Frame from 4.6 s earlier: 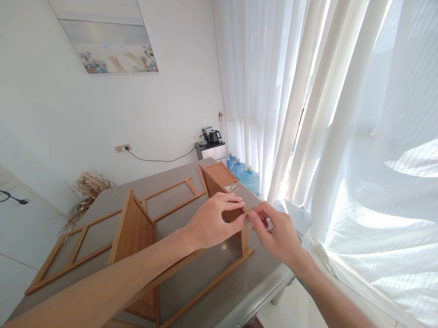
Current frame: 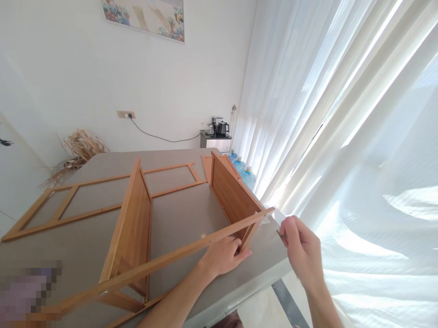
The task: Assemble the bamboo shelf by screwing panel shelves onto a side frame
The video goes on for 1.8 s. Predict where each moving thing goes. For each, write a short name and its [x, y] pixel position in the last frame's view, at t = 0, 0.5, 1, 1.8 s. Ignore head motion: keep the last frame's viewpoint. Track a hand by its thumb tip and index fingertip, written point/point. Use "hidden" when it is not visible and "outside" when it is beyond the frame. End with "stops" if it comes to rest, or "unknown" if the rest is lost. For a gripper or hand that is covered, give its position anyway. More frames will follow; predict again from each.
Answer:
partly assembled bamboo shelf: [168, 253] [169, 255] [178, 281] [181, 284]
left hand: [248, 253]/[237, 253] [236, 259]/[233, 256] unknown
right hand: [287, 218]/[286, 238] [252, 239]/[253, 247] [250, 253]/[249, 251] [249, 255]/[245, 253]

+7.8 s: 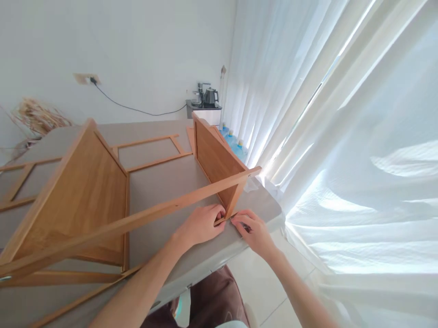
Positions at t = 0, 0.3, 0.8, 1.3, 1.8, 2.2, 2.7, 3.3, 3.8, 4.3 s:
small metal hex key: hidden hidden hidden hidden hidden hidden [245, 218] hidden hidden [253, 229]
partly assembled bamboo shelf: [151, 214] [152, 207] [151, 208] [154, 223] [151, 219] [148, 212] [148, 208] [155, 204] [151, 207] [148, 205]
left hand: [223, 221]/[222, 219] [226, 219]/[221, 207] [224, 221]/[222, 218] [224, 219]/[222, 210] stops
right hand: [237, 222]/[232, 224] [239, 222]/[233, 223] [237, 222]/[232, 224] [235, 221]/[233, 217] [237, 221]/[231, 211] [234, 219]/[225, 212] [244, 222]/[239, 212] [236, 217]/[229, 214] [237, 217]/[230, 216] [251, 227]/[256, 235]

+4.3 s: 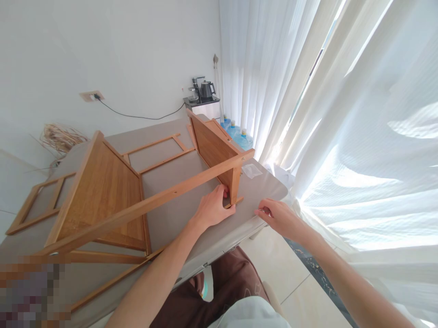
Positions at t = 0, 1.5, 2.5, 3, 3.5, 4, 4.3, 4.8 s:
small metal hex key: [259, 211] [241, 207] stops
partly assembled bamboo shelf: [159, 200] [155, 211] stops
right hand: [257, 210]/[263, 217] [246, 205]/[246, 209] [243, 205]/[244, 209] [243, 205]/[244, 210] [244, 205]/[244, 209] [243, 205]/[244, 208] [243, 204]/[243, 209] [243, 208]/[243, 208]

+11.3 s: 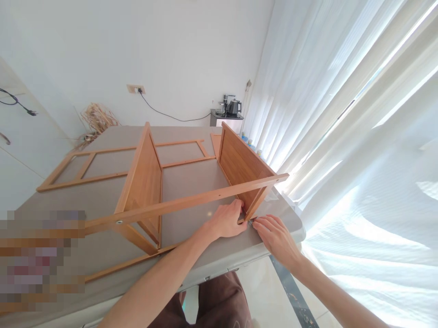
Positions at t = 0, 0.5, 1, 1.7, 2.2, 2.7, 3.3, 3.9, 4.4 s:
partly assembled bamboo shelf: [174, 206] [178, 196] [177, 195] [174, 196] [175, 200] [174, 199] [175, 193] [178, 187] [181, 187]
right hand: [261, 228]/[254, 228] [263, 227]/[257, 227] [270, 228]/[257, 228] [270, 227]/[256, 228] [268, 224]/[255, 226] [266, 224]/[256, 226] [262, 226]/[257, 228] [265, 229]/[258, 229] [268, 227]/[258, 227]

